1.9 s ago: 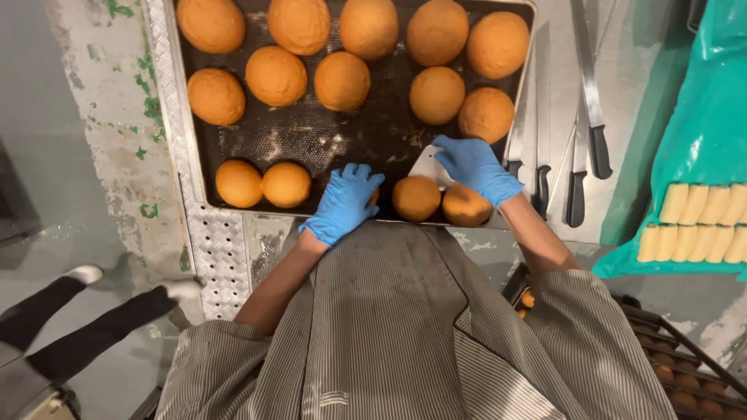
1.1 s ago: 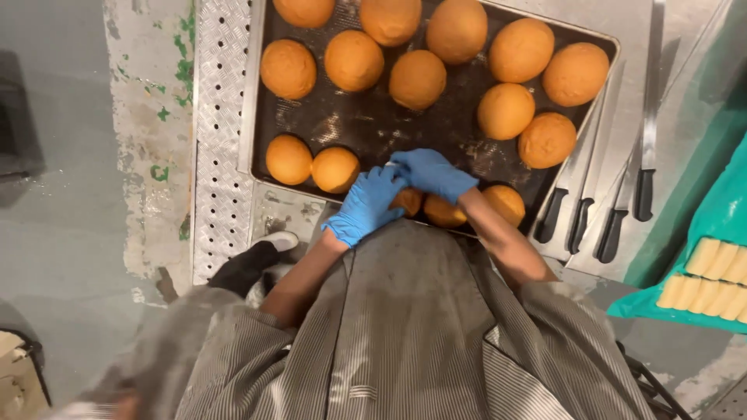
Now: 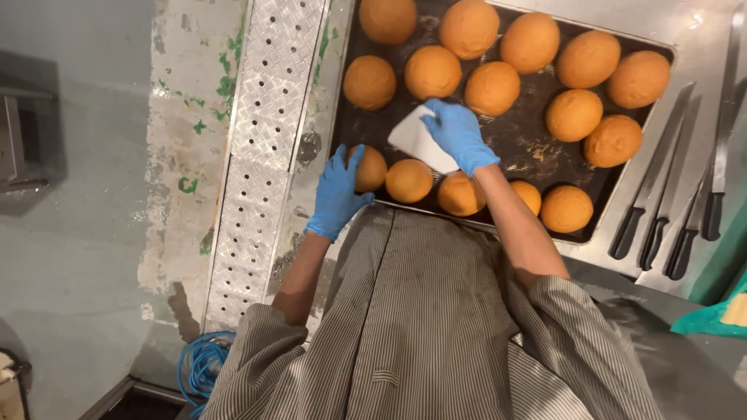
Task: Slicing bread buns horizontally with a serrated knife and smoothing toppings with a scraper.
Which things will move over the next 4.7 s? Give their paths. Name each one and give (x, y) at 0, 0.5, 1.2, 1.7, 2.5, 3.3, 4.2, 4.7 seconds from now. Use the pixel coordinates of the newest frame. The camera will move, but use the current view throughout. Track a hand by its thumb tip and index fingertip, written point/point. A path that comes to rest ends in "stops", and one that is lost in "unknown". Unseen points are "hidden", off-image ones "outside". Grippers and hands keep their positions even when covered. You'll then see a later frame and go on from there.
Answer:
dark metal baking tray: (496, 114) (496, 114) (471, 99) (509, 58) (606, 112) stops
white plastic scraper: (420, 138) (484, 145) (602, 159) outside outside stops
long serrated knife with black handle: (675, 181) (675, 181) (675, 181) (675, 181) outside outside (718, 181) (740, 143)
round golden bun: (522, 198) (522, 198) (522, 198) (522, 198) (635, 206) outside outside outside
left hand: (373, 198)/(361, 146) (376, 199)/(360, 151) (303, 144)/(303, 125) (336, 104)/(327, 76) (567, 198)/(567, 155) (613, 170)/(648, 158) (584, 130)/(619, 98) (583, 132)/(614, 90)
right hand: (418, 125)/(423, 111) (372, 155)/(366, 157) (587, 156)/(583, 153) (723, 271)/(716, 266) (660, 246)/(687, 240) (684, 306)/(674, 309) (588, 246)/(567, 249) (599, 217)/(578, 226)

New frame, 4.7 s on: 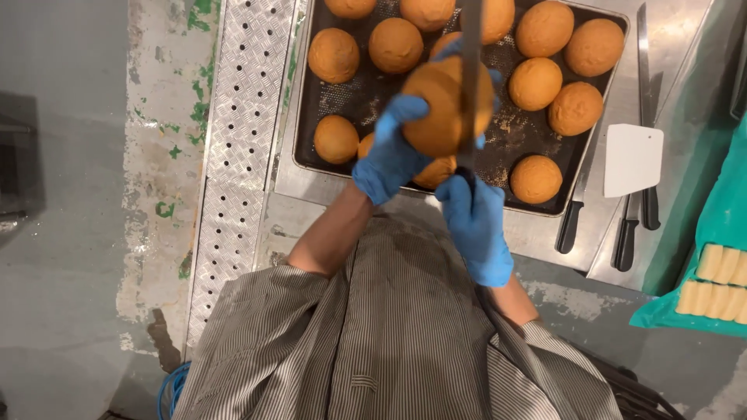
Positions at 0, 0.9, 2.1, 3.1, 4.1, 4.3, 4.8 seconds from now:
long serrated knife with black handle: (469, 82) (432, 87) (464, 105) (439, 86) (448, 172) (460, 123) (433, 108)
round golden bun: (447, 106) (435, 116) (436, 111) (428, 102) (336, 19) (385, 52) (400, 61)
left hand: (417, 104)/(449, 73) (400, 126)/(437, 98) (405, 90)/(456, 55) (398, 95)/(436, 54) (277, 24)/outside (315, 41)/(362, 6) (352, 37)/(399, 1)
right hand: (449, 184)/(440, 197) (433, 193)/(429, 199) (454, 198)/(443, 196) (441, 177)/(430, 179) (480, 235)/(474, 229) (470, 208)/(458, 203) (447, 199)/(434, 198)

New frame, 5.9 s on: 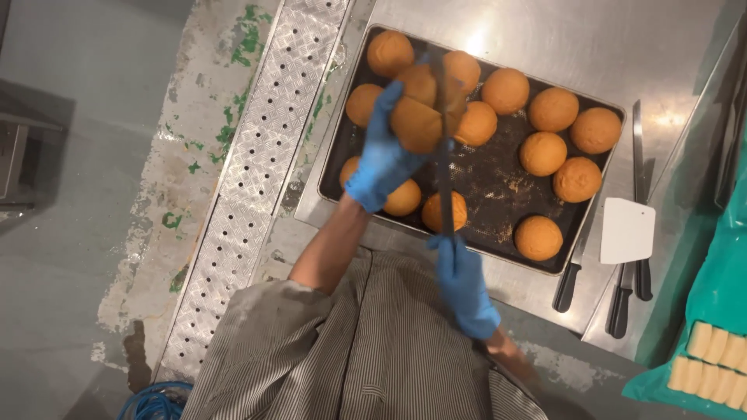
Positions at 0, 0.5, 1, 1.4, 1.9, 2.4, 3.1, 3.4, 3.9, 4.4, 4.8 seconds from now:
long serrated knife with black handle: (444, 169) (446, 162) (461, 193) (549, 271) (577, 261) (574, 248) (489, 184) (507, 133) (467, 109) (452, 208) (476, 132)
round golden bun: (426, 108) (447, 113) (503, 108) (510, 184) (491, 219) (508, 218) stops
round golden bun: (538, 238) (538, 238) (538, 238) (538, 238) (538, 238) (554, 221) (526, 152) (508, 170) (492, 151) (389, 64) (482, 126)
left hand: (390, 87)/(432, 76) (402, 96)/(447, 87) (433, 76)/(474, 70) (485, 166)/(485, 169) (492, 209)/(489, 191) (517, 203)/(522, 200) (462, 129)/(495, 127) (454, 155)/(481, 145) (439, 148)/(471, 128) (331, 65)/(384, 49) (417, 100)/(453, 81)
right hand: (445, 236)/(435, 237) (447, 228)/(436, 229) (462, 262)/(456, 258) (516, 324)/(509, 318) (539, 315)/(532, 307) (530, 300)/(523, 291) (477, 257)/(470, 252) (485, 218)/(476, 214) (462, 208)/(451, 206) (475, 271)/(471, 266) (466, 214)/(453, 211)

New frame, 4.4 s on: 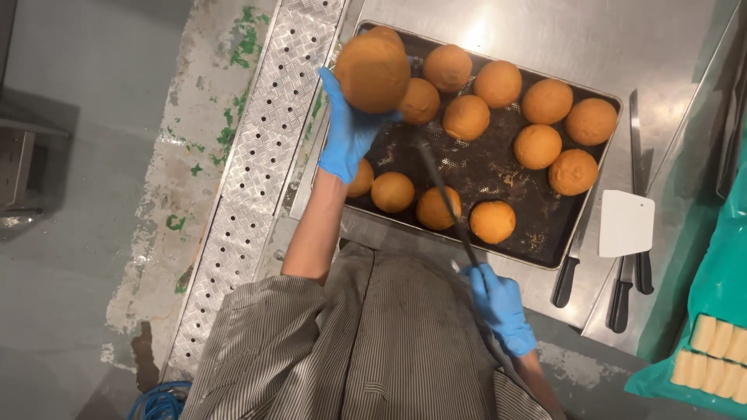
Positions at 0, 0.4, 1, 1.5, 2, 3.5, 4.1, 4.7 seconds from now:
long serrated knife with black handle: (449, 210) (468, 135) (479, 115) (451, 97) (428, 205) (469, 114) (446, 107) (457, 185)
round golden bun: (372, 72) (453, 132) (466, 146) (461, 139) (348, 59) (453, 122) (447, 109) (474, 119)
left hand: (323, 73)/(375, 55) (407, 105)/(443, 85) (428, 121)/(457, 103) (417, 116)/(455, 105) (303, 64)/(350, 48) (419, 104)/(436, 78) (407, 84)/(435, 57) (429, 92)/(464, 81)
right hand: (474, 273)/(470, 268) (461, 217)/(448, 214) (464, 201)/(452, 204) (448, 199)/(437, 202) (459, 270)/(455, 268) (458, 196)/(446, 200) (447, 195)/(438, 200) (454, 244)/(446, 244)

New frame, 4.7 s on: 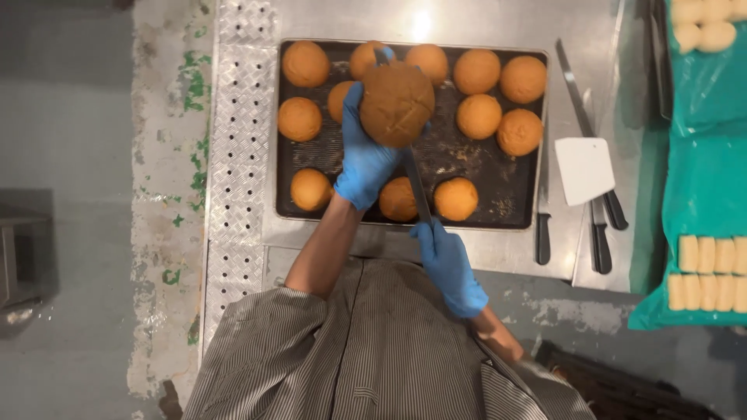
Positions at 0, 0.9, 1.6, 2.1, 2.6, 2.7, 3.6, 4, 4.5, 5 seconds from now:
long serrated knife with black handle: (412, 169) (565, 187) (552, 172) (544, 140) (505, 123) (504, 123) (496, 92) (488, 102) (444, 152) (510, 162)
round golden bun: (396, 104) (482, 200) (482, 194) stops
round golden bun: (519, 132) (519, 132) (522, 138) (533, 123) (520, 115) (517, 115) (523, 94) (498, 115) (454, 60) (404, 43)
left hand: (355, 88)/(387, 69) (488, 205)/(485, 188) (496, 172)/(492, 142) (473, 114)/(501, 122) (466, 113)/(496, 99) (461, 114)/(494, 102) (457, 105)/(489, 74) (447, 119)/(471, 104) (398, 67)/(436, 19) (350, 45)/(389, 26)
right hand: (424, 227)/(418, 229) (559, 259)/(543, 262) (549, 239)/(533, 240) (530, 219)/(513, 218) (501, 209)/(487, 207) (499, 209)/(486, 207) (492, 186)/(480, 188) (487, 187)/(476, 191) (470, 229)/(465, 230) (514, 236)/(501, 241)

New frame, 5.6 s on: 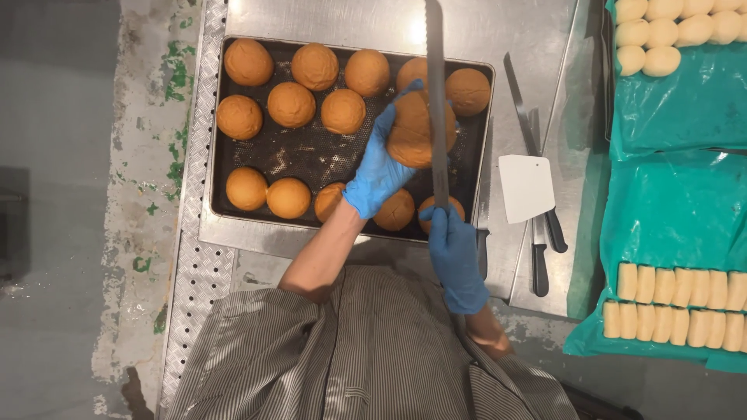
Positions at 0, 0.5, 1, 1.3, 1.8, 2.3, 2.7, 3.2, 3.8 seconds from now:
long serrated knife with black handle: (438, 128) (435, 109) (421, 94) (400, 171) (459, 170) (427, 132) (414, 156) (412, 149) (414, 91)
round golden bun: (421, 128) (421, 127) (423, 131) (381, 107) (358, 90) (398, 117) (385, 114) (393, 112) (419, 125)
left hand: (387, 107)/(422, 87) (393, 113)/(420, 87) (392, 119)/(424, 113) (340, 88)/(383, 74) (300, 85)/(346, 64) (365, 100)/(395, 77) (349, 98)/(380, 77) (358, 100)/(393, 84) (381, 109)/(415, 101)
right hand: (439, 212)/(426, 213) (434, 197)/(426, 203) (426, 191)/(418, 199) (417, 239)/(413, 241) (464, 245)/(451, 247) (431, 220)/(418, 221) (425, 232)/(416, 235) (420, 220)/(413, 227) (424, 195)/(417, 202)

